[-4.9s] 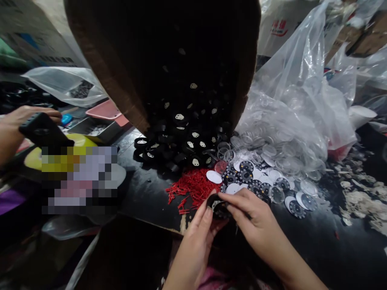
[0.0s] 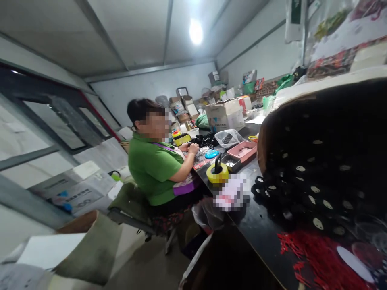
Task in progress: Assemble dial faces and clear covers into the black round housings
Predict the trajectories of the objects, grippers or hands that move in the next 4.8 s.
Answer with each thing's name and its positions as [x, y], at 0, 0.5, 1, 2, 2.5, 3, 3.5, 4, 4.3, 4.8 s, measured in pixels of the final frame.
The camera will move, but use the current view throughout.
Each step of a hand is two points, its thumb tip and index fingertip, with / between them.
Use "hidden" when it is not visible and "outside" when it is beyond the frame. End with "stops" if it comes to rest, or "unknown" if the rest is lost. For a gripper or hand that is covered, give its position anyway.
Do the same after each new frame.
black round housing: hidden hidden hidden hidden [283, 216] [326, 280] outside outside outside outside

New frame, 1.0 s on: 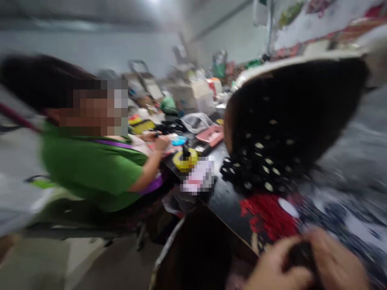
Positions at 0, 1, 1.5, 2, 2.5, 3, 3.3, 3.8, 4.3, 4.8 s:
black round housing: hidden hidden [242, 186] [268, 224] [292, 240] [299, 243] [304, 251] [284, 262] [268, 242] [255, 230]
black printed dial face: hidden hidden hidden [357, 235] [319, 238] [305, 244] [307, 255] [286, 266] [270, 243] [255, 231]
left hand: [316, 269]/[308, 239] [235, 212]/[234, 199] [245, 189]/[239, 179] [262, 213]/[267, 213] [274, 222]/[286, 222] [294, 242]/[295, 233] [297, 251]/[296, 236] [286, 265]/[284, 247] [267, 237]/[267, 233] [259, 229]/[258, 223]
right hand: [281, 218]/[281, 211] [287, 243]/[284, 254] [342, 256]/[332, 249] [354, 228]/[353, 228] [323, 243]/[311, 223] [315, 244]/[308, 237] [314, 248]/[311, 247] [313, 270]/[304, 266] [288, 237]/[288, 239] outside

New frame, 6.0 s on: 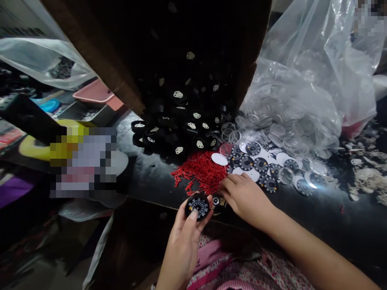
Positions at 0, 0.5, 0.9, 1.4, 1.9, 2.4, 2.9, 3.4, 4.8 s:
black round housing: [198, 207] [204, 203] [211, 203] [219, 204] [221, 202] [228, 199] [229, 199] [230, 198] hidden
black printed dial face: [198, 208] [205, 204] [213, 205] [222, 207] [222, 203] [230, 202] [230, 200] [231, 199] hidden
red pointer needle: hidden hidden [220, 204] [223, 209] [222, 204] [226, 202] [230, 200] [231, 199] hidden
clear round cover: [285, 176] [285, 176] [285, 176] [285, 176] [285, 176] [285, 176] [287, 174] [297, 167] hidden
right hand: [222, 192]/[222, 193] [227, 200]/[226, 201] [229, 204]/[226, 210] [233, 208]/[234, 218] [236, 206]/[230, 208] [235, 206]/[237, 208] [286, 178]/[286, 168] [301, 173]/[296, 164] [213, 208]/[210, 214]

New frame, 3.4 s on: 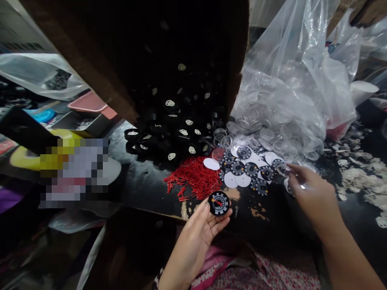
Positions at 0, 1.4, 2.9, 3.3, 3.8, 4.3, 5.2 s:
black round housing: hidden hidden [200, 191] [213, 198] [185, 226] [153, 220] [207, 198]
black printed dial face: hidden hidden [227, 186] [216, 200] [186, 228] [154, 220] [208, 199]
left hand: [209, 201]/[218, 197] [128, 246]/[131, 230] [192, 186]/[200, 178] [210, 199]/[213, 186] [188, 229]/[189, 211] [155, 217]/[159, 205] [206, 201]/[206, 189]
right hand: [286, 175]/[283, 166] [200, 214]/[198, 220] [227, 181]/[221, 177] [222, 191]/[221, 191] [200, 214]/[192, 212] [183, 200]/[185, 202] [216, 203]/[213, 209]

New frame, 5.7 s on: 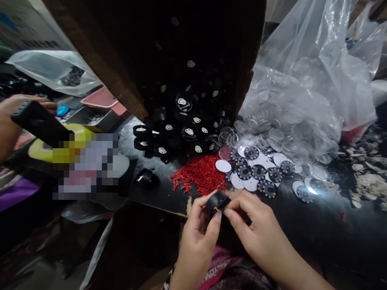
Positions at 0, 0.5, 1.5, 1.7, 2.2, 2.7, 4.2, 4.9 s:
black round housing: [216, 202] [220, 202] [229, 201] [231, 205] [223, 200] [228, 209] hidden hidden
black printed dial face: [220, 205] [222, 204] [230, 202] [232, 205] [224, 201] hidden hidden hidden
red pointer needle: [219, 208] [221, 202] [230, 202] [232, 205] [224, 201] hidden hidden hidden
clear round cover: hidden hidden hidden [263, 145] [274, 150] [229, 210] hidden hidden
black round housing: hidden hidden hidden hidden hidden hidden [209, 214] [205, 194]
left hand: [220, 209]/[218, 200] [221, 208]/[219, 189] [219, 201]/[222, 191] [223, 202]/[225, 191] [214, 196]/[223, 190] [231, 211]/[230, 193] [205, 214]/[206, 195] [192, 190]/[204, 181]
right hand: [229, 210]/[227, 219] [231, 206]/[225, 205] [277, 181]/[262, 177] [261, 141]/[261, 137] [264, 151]/[264, 147] [232, 189]/[233, 200] [213, 196]/[214, 206] [235, 179]/[228, 177]

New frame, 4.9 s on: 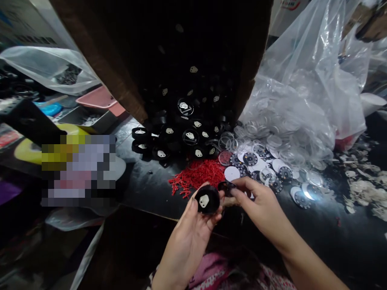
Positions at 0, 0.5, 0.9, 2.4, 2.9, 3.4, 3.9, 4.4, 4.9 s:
black round housing: [207, 200] [222, 203] [224, 219] [215, 207] [219, 210] [220, 214] [225, 211] [233, 210] [229, 211]
black printed dial face: [227, 188] [225, 205] [225, 221] [217, 207] [221, 213] [223, 218] [227, 212] [234, 211] [231, 214]
red pointer needle: hidden hidden hidden [218, 213] [221, 215] [226, 214] [230, 212] [234, 211] hidden
clear round cover: hidden [269, 177] [269, 177] [269, 177] [269, 177] [269, 177] [269, 177] [269, 176] [234, 212]
left hand: [193, 196]/[205, 187] [218, 207]/[220, 193] [224, 222]/[225, 206] [215, 210]/[215, 198] [222, 215]/[220, 205] [221, 218]/[221, 205] [219, 212]/[222, 201] [224, 207]/[232, 198] [232, 212]/[230, 196]
right hand: [237, 186]/[230, 183] [229, 198]/[227, 199] [231, 218]/[226, 208] [227, 212]/[224, 217] [230, 215]/[230, 224] [229, 221]/[237, 235] [233, 211]/[230, 216] [267, 178]/[268, 168] [241, 210]/[227, 198]

